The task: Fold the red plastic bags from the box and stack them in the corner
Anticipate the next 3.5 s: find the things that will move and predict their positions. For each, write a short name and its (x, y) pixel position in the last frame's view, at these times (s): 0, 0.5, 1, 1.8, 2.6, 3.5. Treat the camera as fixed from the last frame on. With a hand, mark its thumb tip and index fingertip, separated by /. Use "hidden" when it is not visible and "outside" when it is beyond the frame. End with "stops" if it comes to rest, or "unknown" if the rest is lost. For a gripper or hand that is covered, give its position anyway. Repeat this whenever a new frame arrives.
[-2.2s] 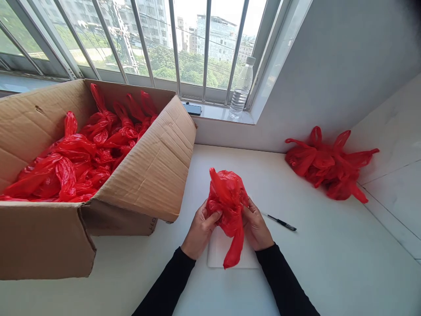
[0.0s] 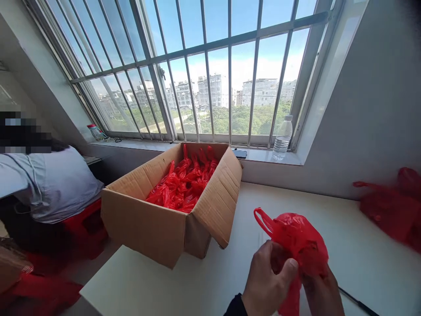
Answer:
red plastic bag: (296, 246) (309, 250) (297, 250) (174, 196) (179, 193) hidden
left hand: (294, 261)/(294, 261) (310, 263)/(305, 258) (295, 208)/(293, 211) (179, 188)/(179, 183) (179, 183)/(177, 180) unknown

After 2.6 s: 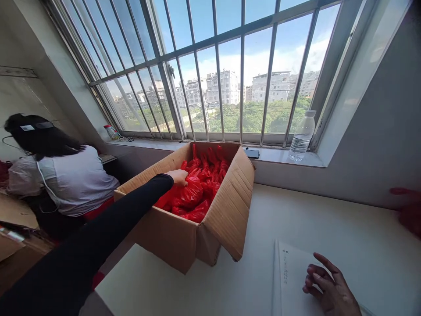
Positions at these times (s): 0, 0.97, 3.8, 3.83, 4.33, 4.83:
right hand: (317, 271)/(315, 256) (318, 271)/(316, 257) (404, 257)/(401, 245) (402, 256)/(399, 246) (420, 274)/(398, 242) outside

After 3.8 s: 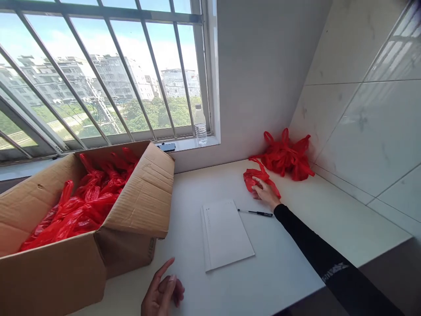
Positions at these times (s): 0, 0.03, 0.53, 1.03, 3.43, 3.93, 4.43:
red plastic bag: (258, 180) (258, 180) (254, 185) (202, 272) hidden (187, 261) (191, 254)
left hand: (177, 275)/(174, 260) (177, 275)/(174, 260) (183, 275)/(181, 263) (189, 251)/(196, 254) unknown
right hand: (252, 184)/(252, 179) (252, 184)/(252, 180) (245, 187)/(240, 177) (229, 313)/(208, 310) unknown

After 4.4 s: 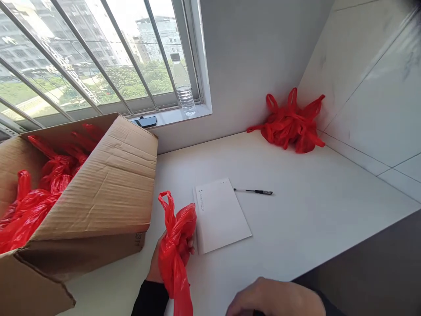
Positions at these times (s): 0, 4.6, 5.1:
right hand: outside/(229, 300) (246, 187)/(243, 183) (244, 187)/(240, 182)

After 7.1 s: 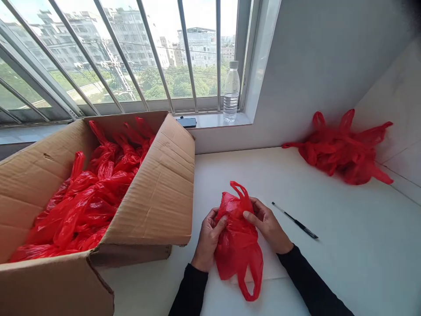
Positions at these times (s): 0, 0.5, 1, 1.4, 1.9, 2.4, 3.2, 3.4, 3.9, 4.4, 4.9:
red plastic bag: (237, 237) (238, 230) (240, 217) (238, 216) (240, 213) (239, 213) (238, 215) (238, 223) (243, 230) (233, 238) (242, 233)
left hand: (228, 216)/(227, 210) (228, 218)/(226, 206) (227, 218)/(225, 205) (232, 222)/(226, 203) (229, 217)/(227, 202) (238, 224)/(230, 201) (231, 221)/(226, 201) (222, 214)/(224, 205) (228, 219)/(224, 205) (230, 227)/(228, 216) (241, 243)/(243, 215)
right hand: (248, 210)/(242, 198) (245, 217)/(240, 204) (258, 204)/(245, 198) (250, 211)/(242, 196) (249, 213)/(245, 204) (252, 212)/(246, 196) (243, 221)/(242, 201) (242, 228)/(237, 218) (251, 212)/(250, 205) (240, 229)/(235, 215) (257, 206)/(246, 209)

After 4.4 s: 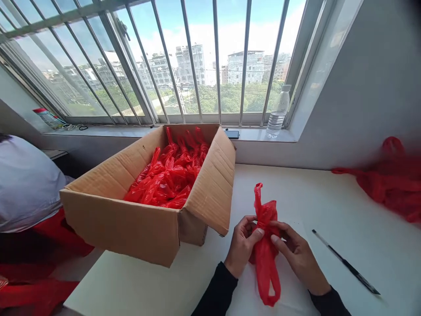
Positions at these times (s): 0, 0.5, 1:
red plastic bag: (265, 241) (276, 241) (281, 237)
left hand: (265, 230)/(263, 221) (273, 249)/(278, 223) (279, 248)/(277, 228)
right hand: (274, 236)/(269, 223) (295, 219)/(282, 220) (301, 220)/(288, 225)

